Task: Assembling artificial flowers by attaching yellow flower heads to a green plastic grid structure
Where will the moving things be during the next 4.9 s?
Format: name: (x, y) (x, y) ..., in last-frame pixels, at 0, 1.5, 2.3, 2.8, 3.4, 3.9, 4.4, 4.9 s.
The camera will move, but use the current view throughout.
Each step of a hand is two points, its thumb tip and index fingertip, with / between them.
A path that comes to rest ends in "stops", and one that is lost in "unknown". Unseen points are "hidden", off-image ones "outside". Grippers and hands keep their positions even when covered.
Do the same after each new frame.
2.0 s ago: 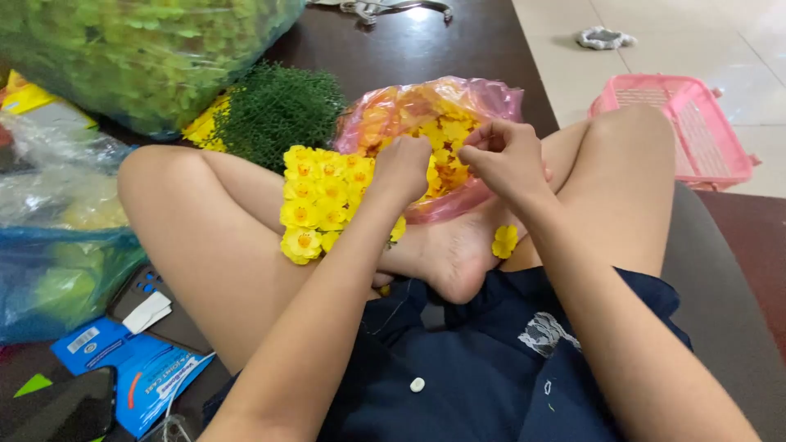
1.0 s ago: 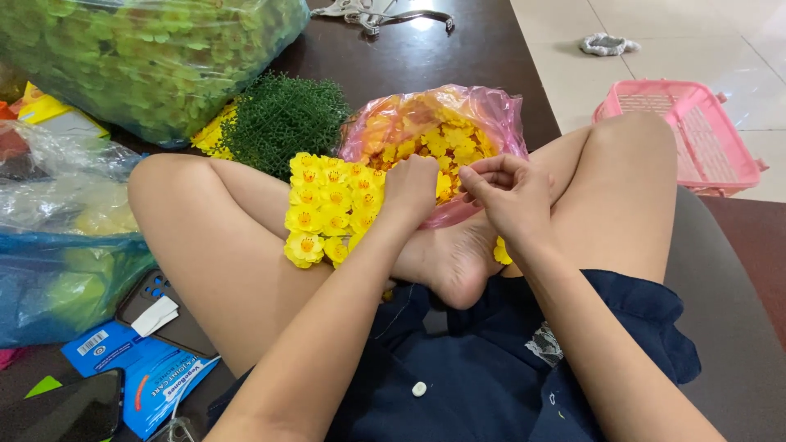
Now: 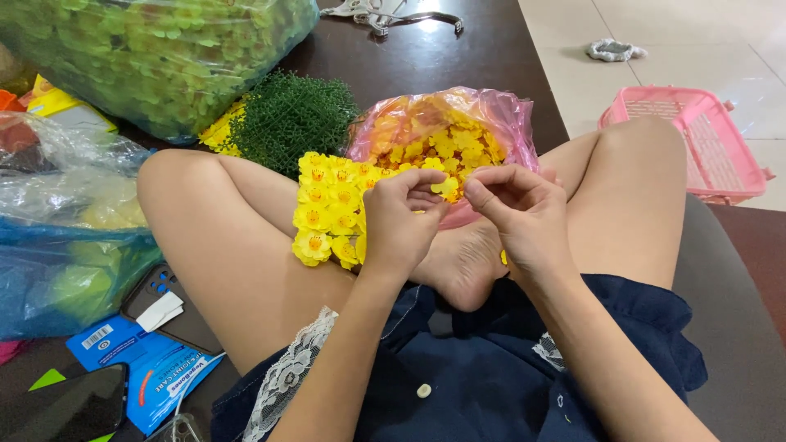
small yellow flower head: (447, 188) (457, 184) (458, 180) (464, 187) hidden hidden hidden (522, 195)
stack of yellow petal layers: (504, 257) (504, 257) (504, 257) (504, 257) (504, 257) (547, 253) (474, 196) (492, 218)
left hand: (444, 208)/(441, 178) (442, 184)/(454, 175) (441, 184)/(460, 177) (441, 187)/(464, 181) (491, 239)/(496, 225) (531, 260)/(524, 248) (446, 205)/(451, 185) (484, 217)/(471, 210)
right hand: (464, 185)/(474, 177) (446, 193)/(460, 193) (445, 189)/(459, 191) (440, 193)/(462, 165) (583, 167)/(561, 161) (581, 187)/(559, 187) (468, 198)/(483, 168) (481, 204)/(500, 185)

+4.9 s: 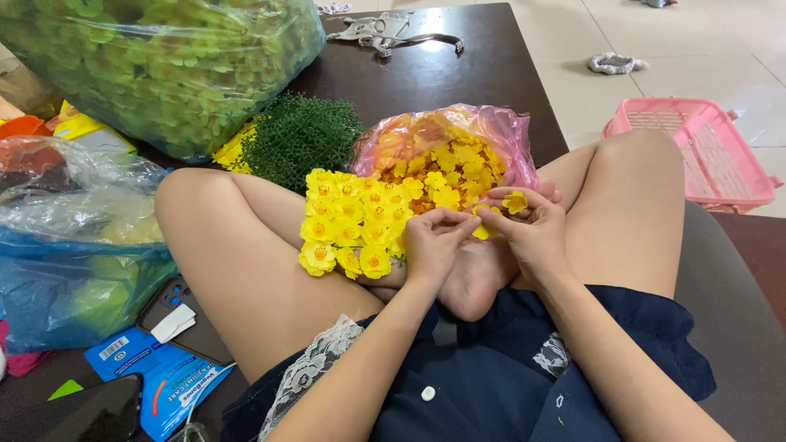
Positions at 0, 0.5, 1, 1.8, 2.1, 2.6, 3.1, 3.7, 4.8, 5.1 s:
small yellow flower head: (515, 201) (513, 206) (513, 205) (511, 205) (512, 206) (510, 207) (494, 219) (505, 220) (553, 204) (517, 199)
stack of yellow petal layers: (483, 223) (482, 222) (484, 228) (483, 228) (484, 230) (481, 232) (466, 218) (469, 220) (511, 262) (511, 262)
left hand: (480, 224)/(468, 218) (468, 211)/(466, 205) (480, 224)/(469, 215) (473, 218)/(463, 210) (474, 216)/(465, 212) (472, 221)/(463, 214) (469, 221)/(451, 209) (463, 218)/(450, 208) (501, 211)/(518, 201) (446, 200)/(441, 194)
right hand: (475, 211)/(494, 192) (482, 210)/(495, 194) (481, 211)/(493, 195) (479, 211)/(494, 196) (479, 211)/(492, 196) (476, 210)/(492, 197) (468, 216)/(477, 204) (477, 223)/(486, 210) (514, 199)/(527, 192) (502, 192)/(487, 182)

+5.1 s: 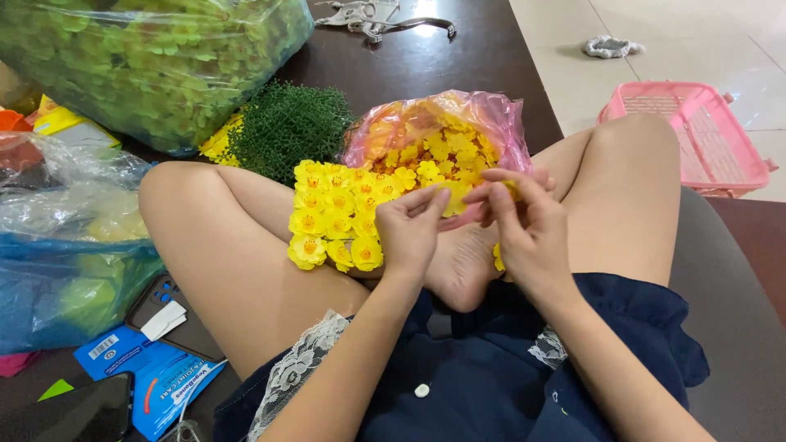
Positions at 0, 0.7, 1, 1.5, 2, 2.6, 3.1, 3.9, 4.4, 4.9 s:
small yellow flower head: (511, 190) (458, 200) (464, 200) (470, 200) (508, 202) (545, 185) (490, 189) (488, 198) (493, 197) (496, 198)
stack of yellow petal layers: (499, 257) (499, 257) (499, 257) (499, 257) (499, 257) (508, 225) (448, 196) (457, 214) (461, 216) (467, 220)
left hand: (440, 193)/(435, 186) (443, 194)/(445, 187) (448, 195)/(453, 189) (452, 198)/(460, 193) (472, 202)/(462, 187) (507, 234)/(500, 230) (438, 197)/(440, 190) (454, 198)/(449, 212) (458, 215)/(458, 215) (460, 202)/(464, 219)
right hand: (496, 184)/(481, 174) (442, 225)/(443, 222) (451, 214)/(456, 227) (470, 207)/(473, 226) (490, 191)/(483, 186) (536, 179)/(536, 170) (472, 196)/(481, 178) (468, 210)/(476, 187) (468, 206)/(480, 187) (474, 200)/(481, 186)

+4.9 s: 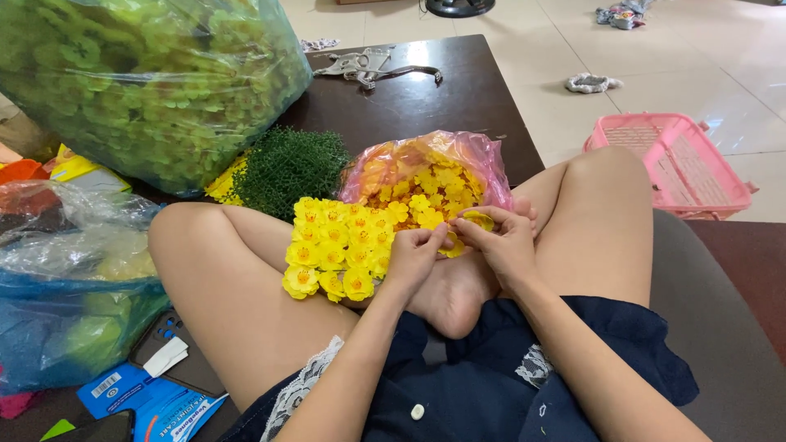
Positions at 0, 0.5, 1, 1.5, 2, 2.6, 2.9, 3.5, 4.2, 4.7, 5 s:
small yellow flower head: (476, 221) (476, 221) (477, 220) (476, 223) (505, 218) (554, 214) (474, 222) (517, 212) (499, 216) (433, 257) (442, 255)
stack of yellow petal layers: (451, 242) (451, 242) (454, 243) (451, 245) (467, 226) (529, 254) (518, 253) (485, 252) stops
single yellow petal layer: hidden hidden hidden hidden (445, 230) (466, 234) (463, 235) (455, 239) (445, 235) (438, 237) (440, 239)
left hand: (445, 226)/(450, 241) (449, 224)/(452, 241) (451, 233)/(452, 240) (447, 239)/(447, 237) (439, 234)/(443, 238) (456, 238)/(430, 236) (449, 226)/(418, 224) (447, 245)/(424, 233) (438, 234)/(439, 231) (429, 239)/(428, 236) (430, 245)/(431, 237)
right hand: (455, 224)/(462, 210) (457, 221)/(463, 208) (453, 226)/(463, 210) (449, 237)/(463, 213) (475, 224)/(491, 209) (531, 222)/(540, 205) (448, 242)/(456, 211) (474, 218)/(497, 197) (485, 221)/(480, 207) (430, 273)/(437, 249) (431, 270)/(443, 248)

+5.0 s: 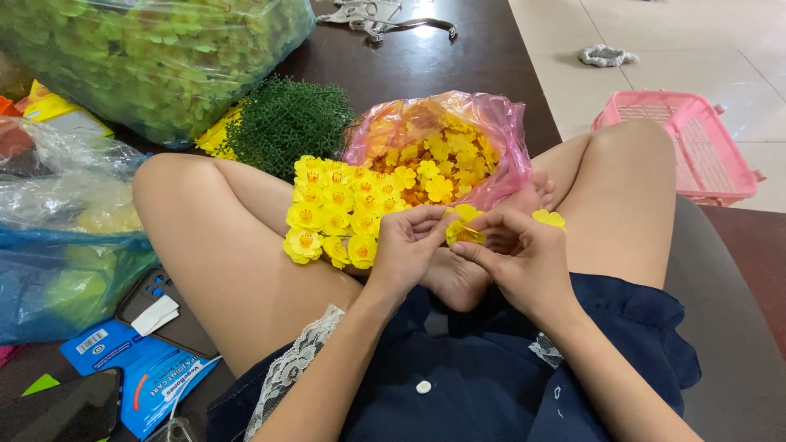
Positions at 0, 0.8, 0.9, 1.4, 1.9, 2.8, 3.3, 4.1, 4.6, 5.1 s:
green plastic grid with yellow flowers: (341, 211) (341, 211) (341, 211) (341, 211) (341, 211) (341, 211) (341, 211) (349, 210) (370, 209) (369, 208)
small yellow flower head: (465, 233) (467, 227) (467, 227) (472, 218) (476, 218) (481, 217) (489, 218) (452, 245) (412, 227) (420, 237)
left hand: (451, 221)/(452, 213) (457, 225)/(458, 215) (457, 224)/(458, 212) (461, 224)/(461, 209) (457, 216)/(463, 211) (459, 220)/(460, 216) (387, 235)/(385, 233) (385, 262)/(388, 251) (408, 236)/(405, 218) (407, 234)/(407, 220)
right hand: (455, 248)/(470, 226) (462, 246)/(476, 224) (459, 244)/(475, 221) (462, 239)/(480, 225) (469, 217)/(495, 193) (475, 217)/(501, 191) (480, 219)/(496, 204) (442, 259)/(449, 234) (406, 242)/(412, 220) (419, 247)/(426, 233)

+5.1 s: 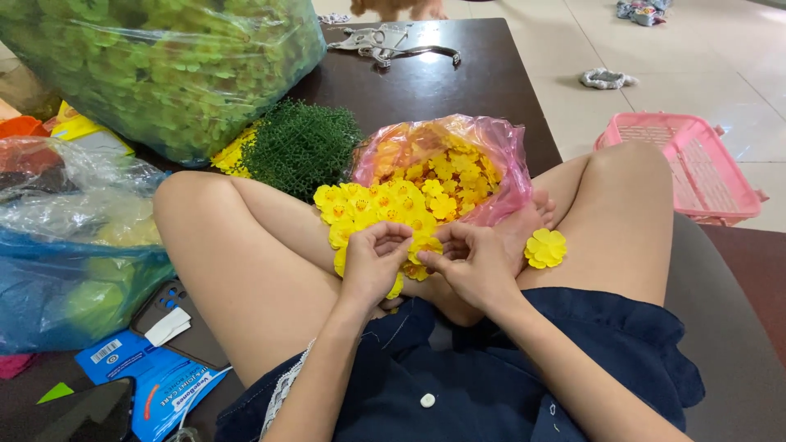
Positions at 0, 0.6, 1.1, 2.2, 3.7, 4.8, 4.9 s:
small yellow flower head: (424, 249) (423, 247) (424, 243) (432, 247) (435, 244) stops
left hand: (411, 246)/(411, 232) (410, 249)/(413, 234) (414, 248)/(416, 233) (421, 245)/(423, 237) (425, 240)/(429, 235) (428, 239)/(433, 226) (427, 237)/(431, 227)
right hand: (423, 258)/(429, 245) (419, 259)/(428, 246) (419, 256)/(428, 245) (436, 251)/(443, 248) (436, 245)/(444, 243) stops

